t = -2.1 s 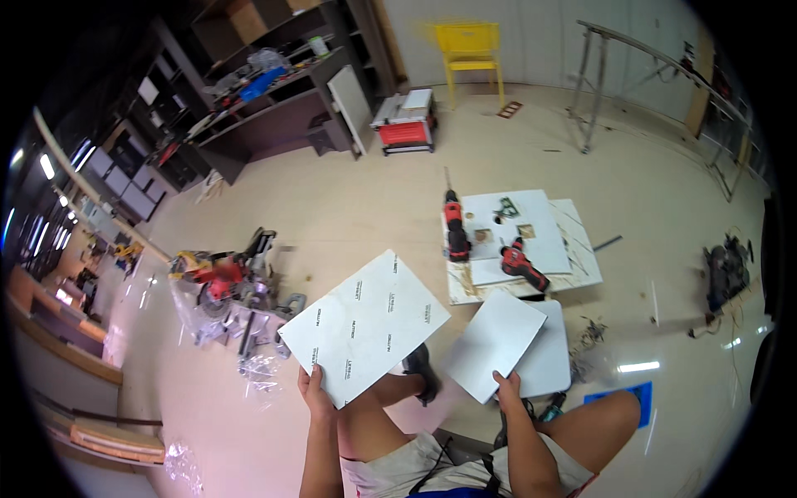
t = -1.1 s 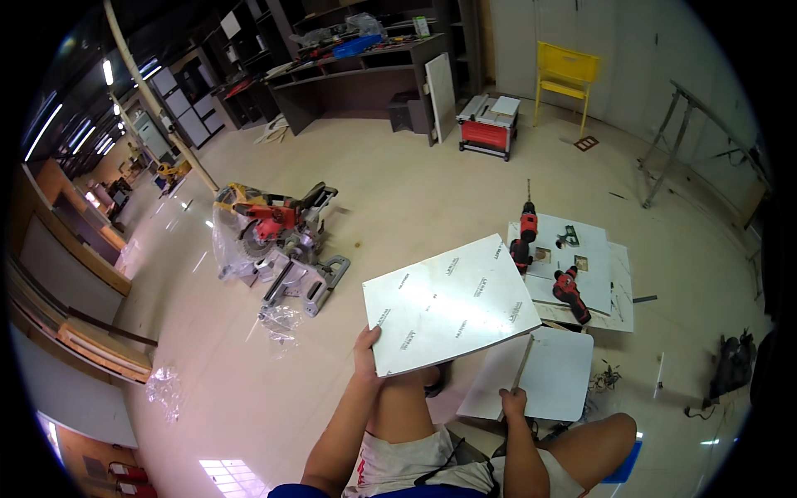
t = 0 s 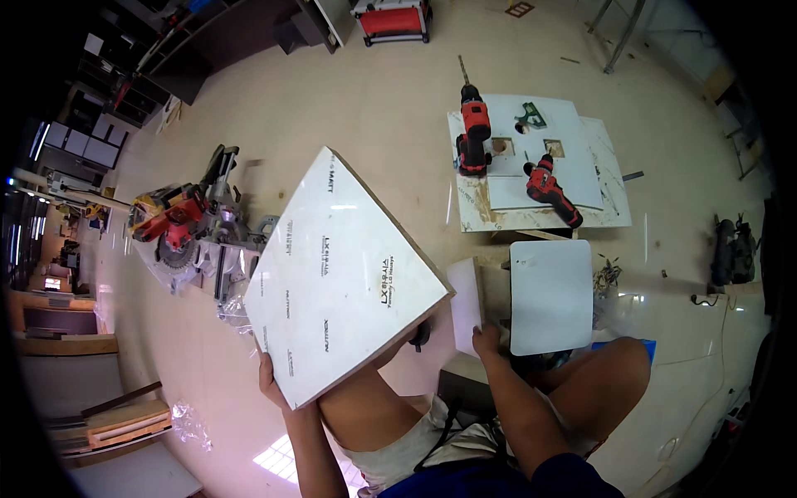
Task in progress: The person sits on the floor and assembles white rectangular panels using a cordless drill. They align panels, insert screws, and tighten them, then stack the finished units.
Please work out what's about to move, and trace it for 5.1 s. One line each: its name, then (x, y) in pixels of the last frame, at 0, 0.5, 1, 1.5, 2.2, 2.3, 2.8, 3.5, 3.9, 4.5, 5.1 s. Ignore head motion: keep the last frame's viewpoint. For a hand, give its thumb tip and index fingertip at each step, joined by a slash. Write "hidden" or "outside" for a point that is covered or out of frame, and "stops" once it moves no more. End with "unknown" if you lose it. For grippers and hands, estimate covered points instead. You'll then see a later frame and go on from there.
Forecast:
large white panel with printed film: (339, 280) (348, 303) (438, 277) (618, 243) (641, 265) (646, 274) (660, 280) (662, 301) (635, 298) (635, 286) (631, 285)
small white panel with printed film: (352, 294) (352, 294) (352, 294) (352, 304) (363, 307) (346, 290) (306, 266) (480, 312) (492, 309) (493, 277) (463, 286)
left hand: (262, 354)/(274, 327) (261, 366)/(275, 339) (349, 332)/(318, 288) (339, 281)/(327, 276) (353, 309)/(344, 306) (332, 317)/(328, 306) (271, 288)/(274, 273) (457, 294)/(464, 284) (480, 283)/(488, 272) (497, 270)/(489, 249) (470, 281)/(464, 266)
right hand: (474, 327)/(481, 324) (477, 324)/(490, 320) (552, 238)/(535, 218) (672, 283)/(667, 271) (685, 318)/(686, 303) (684, 316)/(684, 298) (683, 326)/(680, 308) (683, 342)/(687, 325) (669, 331)/(671, 319) (675, 320)/(673, 309) (669, 316)/(669, 301)

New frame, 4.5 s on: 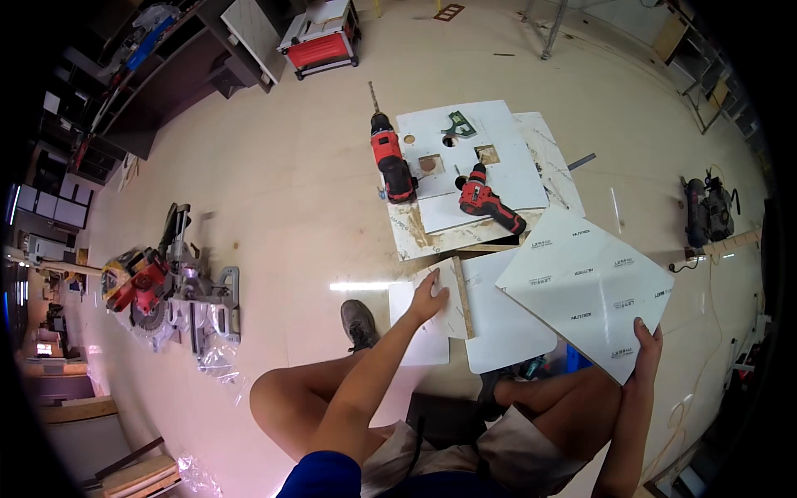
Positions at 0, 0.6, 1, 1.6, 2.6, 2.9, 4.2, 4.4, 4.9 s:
large white panel with printed film: (588, 289) (580, 288) (578, 295) (581, 295) (515, 290) (508, 289) stops
small white panel with printed film: (446, 296) (415, 313) (360, 323) (393, 329) (394, 326) (403, 319) (364, 323) (365, 323) (374, 315)
left hand: (447, 290)/(437, 270) (420, 307)/(413, 292) (355, 328)/(349, 319) (397, 335)/(389, 325) (408, 335)/(397, 324) (422, 334)/(411, 326) (420, 333)/(408, 322) stops
right hand: (640, 318)/(638, 304) (631, 316)/(631, 297) (631, 320)/(629, 299) (629, 319)/(629, 300) (564, 300)/(572, 288) (296, 381)/(285, 364) (287, 393)/(288, 385) (289, 393)/(294, 386) (270, 374)/(283, 380)

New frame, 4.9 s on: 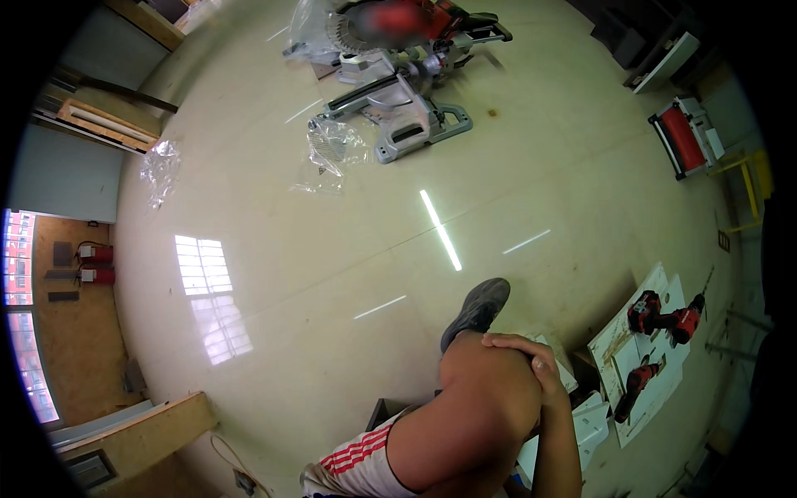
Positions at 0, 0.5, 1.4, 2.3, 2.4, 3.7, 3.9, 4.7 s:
large white panel with printed film: (590, 421) (590, 421) (590, 421) (590, 421) (590, 421) (572, 448) (576, 453) (594, 405)
plain white panel: (543, 397) (543, 397) (490, 361) (517, 442) (542, 462) outside outside (566, 431)
small white panel with printed film: (548, 355) (555, 380) (560, 385) (510, 363) (513, 366) (559, 427) stops
left hand: (535, 396)/(536, 372) (529, 389)/(529, 372) (513, 371)/(516, 361) (480, 330)/(472, 320) (480, 332)/(470, 316) (552, 409)/(537, 401) (564, 411)/(557, 403) (509, 361)/(505, 332)
right hand: (538, 361)/(499, 349) (571, 422)/(563, 419) (479, 396)/(476, 401) (514, 479)/(516, 470) outside/(531, 495) outside outside (583, 458)/(581, 449)

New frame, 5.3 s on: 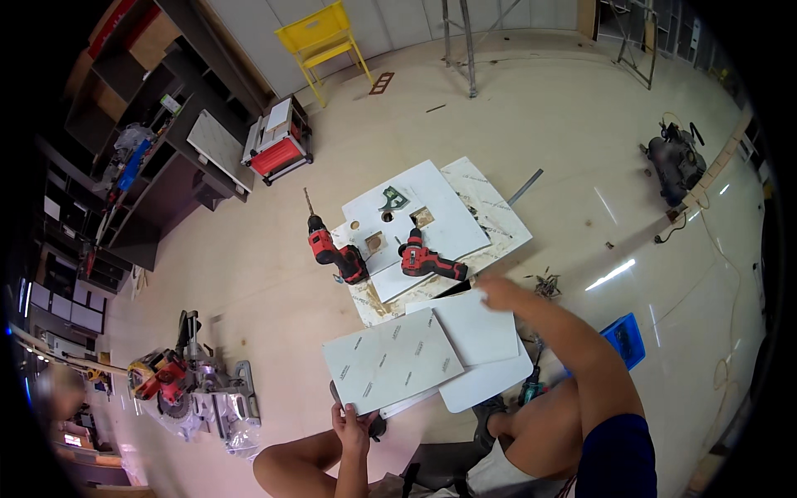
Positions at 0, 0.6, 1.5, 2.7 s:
large white panel with printed film: (392, 361) (435, 328) (448, 344) (443, 339)
plain white panel: (473, 329) (505, 321) (505, 312) (505, 312)
small white panel with printed film: (406, 402) (406, 402) (395, 381) (390, 369)
left hand: (349, 404)/(347, 397) (402, 373)/(400, 368) (385, 400)/(369, 400) (402, 371)/(403, 363)
right hand: (484, 302)/(478, 290) (503, 318)/(519, 287) (482, 356)/(472, 332) (469, 348)/(461, 326)

